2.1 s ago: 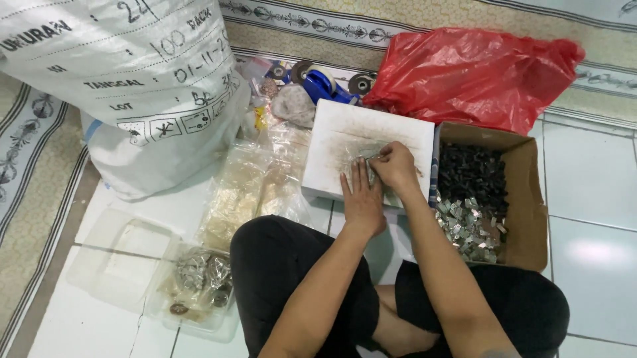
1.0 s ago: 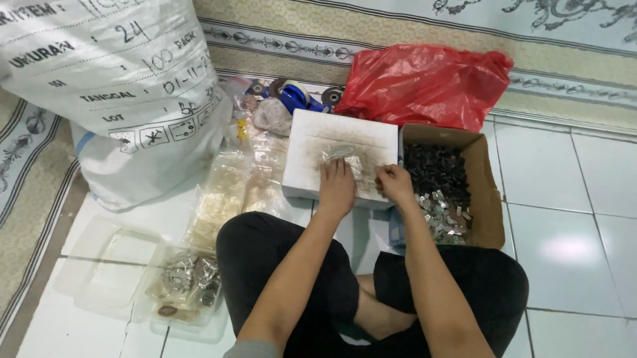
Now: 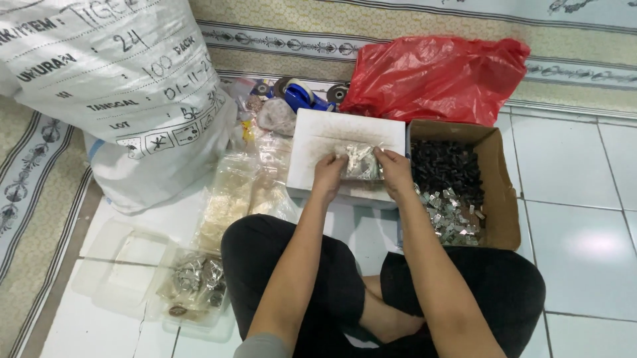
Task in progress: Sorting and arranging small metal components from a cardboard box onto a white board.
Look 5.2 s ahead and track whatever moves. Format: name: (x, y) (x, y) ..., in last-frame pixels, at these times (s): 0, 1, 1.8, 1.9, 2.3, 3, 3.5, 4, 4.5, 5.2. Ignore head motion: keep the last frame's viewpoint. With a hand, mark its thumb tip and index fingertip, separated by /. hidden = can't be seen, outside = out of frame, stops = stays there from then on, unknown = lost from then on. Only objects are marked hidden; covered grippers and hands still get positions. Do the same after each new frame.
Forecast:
small clear packet of metal parts: (360, 163) (349, 170) (342, 167) (334, 170) (220, 196) (172, 284) (194, 278) (184, 288) stops
left hand: (349, 154)/(339, 154) (348, 177)/(340, 153) (328, 155)/(320, 153) (325, 153)/(315, 157) (210, 194)/(207, 186) (198, 265)/(175, 249) (213, 271)/(193, 257) (316, 189)/(309, 175) (343, 187)/(341, 176) (366, 190)/(369, 179)
right hand: (373, 150)/(373, 151) (357, 188)/(354, 159) (357, 153)/(363, 147) (348, 155)/(352, 150) (232, 173)/(233, 170) (220, 204)/(218, 185) (391, 222)/(392, 207) (425, 210)/(428, 204) (451, 208)/(451, 201) (410, 229)/(428, 209)

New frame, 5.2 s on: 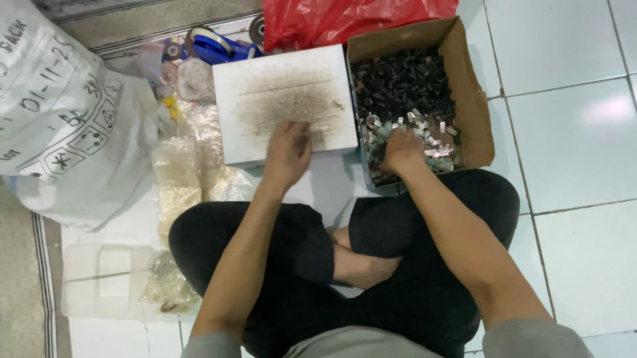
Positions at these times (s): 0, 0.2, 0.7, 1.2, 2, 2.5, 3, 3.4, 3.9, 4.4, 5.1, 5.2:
bunch of silver metal clips: hidden hidden (381, 144) (385, 145) (386, 140) (294, 126) (285, 123) (287, 122) (277, 116) stops
left hand: (308, 141)/(309, 127) (359, 149)/(363, 137) (376, 145)/(375, 137) (381, 145)/(381, 136) (385, 142)/(386, 134) (286, 129)/(286, 118) (258, 135)/(263, 111) (274, 128)/(278, 112) (374, 154)/(376, 151) (380, 157)/(379, 158) (385, 156)/(388, 144) (386, 154)/(389, 143)
right hand: (384, 164)/(401, 137) (383, 163)/(383, 146) (392, 153)/(391, 149) (399, 148)/(395, 138) (393, 142)/(395, 135) (296, 131)/(299, 120) (297, 117)/(290, 103) (334, 113)/(328, 100) (404, 159)/(404, 147) (399, 154)/(397, 139) (403, 147)/(398, 140) (405, 146)/(396, 140)

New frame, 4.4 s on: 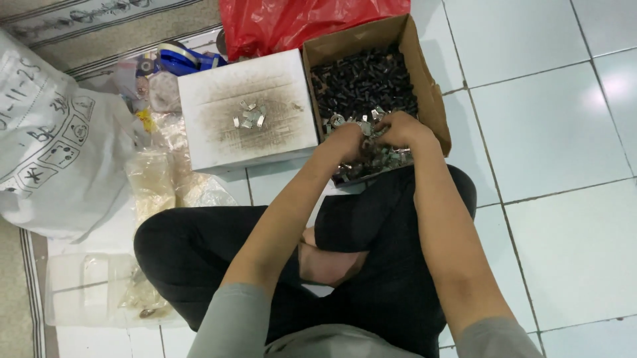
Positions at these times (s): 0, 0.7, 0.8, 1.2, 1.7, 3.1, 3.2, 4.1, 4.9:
bunch of silver metal clips: (368, 134) (368, 136) (369, 137) (369, 139) (371, 138) (267, 119) (261, 113) hidden hidden
left hand: (359, 148)/(359, 149) (362, 146)/(366, 134) (363, 144)/(367, 133) (363, 146)/(366, 132) (366, 148)/(366, 139) (253, 122)/(257, 113) (248, 120)/(250, 108) (228, 150)/(231, 135) (339, 143)/(341, 145)
right hand: (378, 143)/(376, 129) (381, 135)/(377, 129) (382, 134)/(374, 129) (377, 136)/(376, 130) (372, 129)/(376, 134) (272, 118)/(271, 109) (269, 114)/(267, 106) (366, 120)/(364, 113) (376, 153)/(375, 150)

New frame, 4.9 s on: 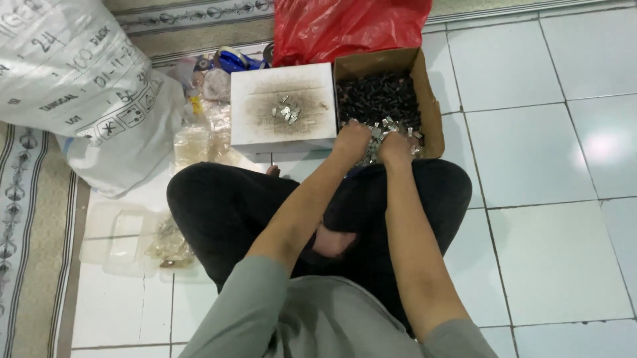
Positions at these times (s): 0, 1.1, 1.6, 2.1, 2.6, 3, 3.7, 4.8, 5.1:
bunch of silver metal clips: (375, 142) (383, 130) (317, 114) (307, 123) hidden hidden hidden hidden hidden
bunch of silver metal clips: hidden hidden hidden hidden hidden (391, 139) (392, 139) (314, 114) hidden
left hand: (358, 136)/(359, 137) (381, 129)/(383, 125) (310, 113)/(311, 107) (290, 117)/(297, 106) (370, 132)/(374, 131) (376, 137)/(379, 142) (385, 141)/(390, 139) (270, 100)/(270, 95) (233, 118)/(232, 114)
right hand: (387, 147)/(386, 146) (385, 136)/(382, 128) (325, 118)/(326, 115) (316, 125)/(311, 117) (407, 156)/(406, 151) (399, 153)/(397, 152) (393, 140)/(398, 143) (319, 110)/(318, 104) (324, 109)/(323, 106)

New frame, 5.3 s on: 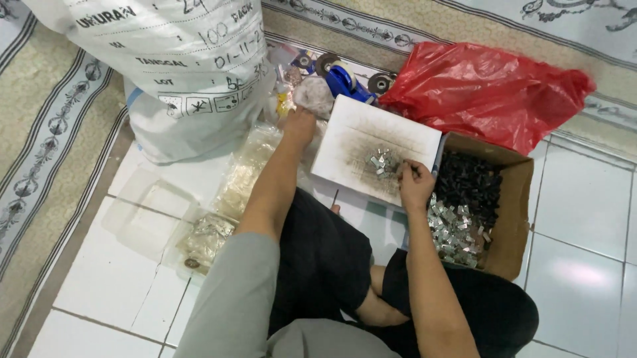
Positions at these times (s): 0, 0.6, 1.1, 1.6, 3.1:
empty small clear plastic bag: (297, 134) (313, 129) (400, 217) (395, 227) (385, 157)
left hand: (307, 124)/(308, 122) (314, 127)/(315, 123) (402, 221)/(401, 216) (391, 217)/(391, 215) (391, 163)/(380, 138)
right hand: (405, 165)/(405, 161) (414, 168)/(413, 165) (403, 208)/(406, 206) (407, 224)/(403, 224) (409, 166)/(420, 166)

